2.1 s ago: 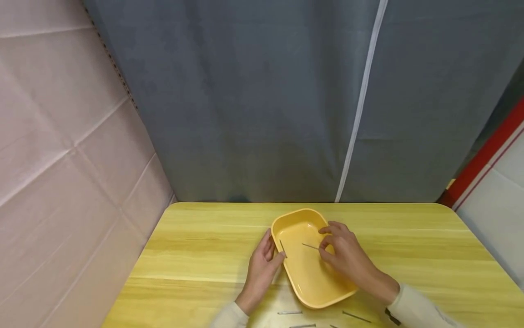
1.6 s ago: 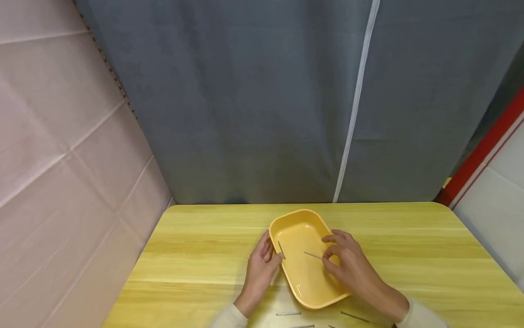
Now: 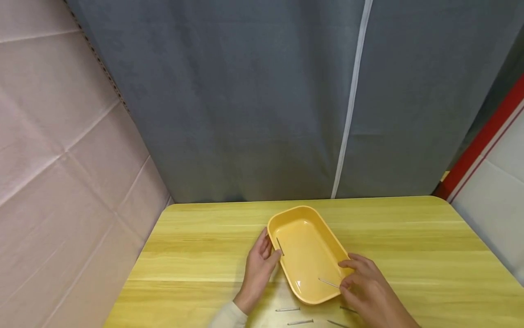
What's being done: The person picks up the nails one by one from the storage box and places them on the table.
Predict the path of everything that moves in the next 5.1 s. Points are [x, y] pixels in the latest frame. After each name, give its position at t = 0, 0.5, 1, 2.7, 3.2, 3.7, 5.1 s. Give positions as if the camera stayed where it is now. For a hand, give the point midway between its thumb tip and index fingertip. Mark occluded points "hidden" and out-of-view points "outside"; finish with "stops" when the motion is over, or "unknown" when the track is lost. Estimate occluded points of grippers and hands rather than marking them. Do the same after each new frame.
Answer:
thin metal nail: [329, 282] [335, 294] hidden hidden hidden hidden hidden
right hand: [343, 293] [349, 306] [350, 323] outside [346, 319] [342, 317] [340, 253]

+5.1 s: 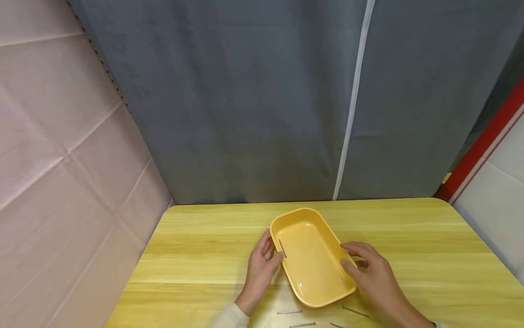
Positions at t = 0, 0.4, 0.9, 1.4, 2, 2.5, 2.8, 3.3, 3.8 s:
left hand: [275, 241] [275, 241] [276, 242] [276, 241] [276, 241] [272, 239] [273, 237] [287, 246] [288, 250]
right hand: [342, 255] [339, 252] [337, 248] [332, 246] [337, 245] [340, 244] stops

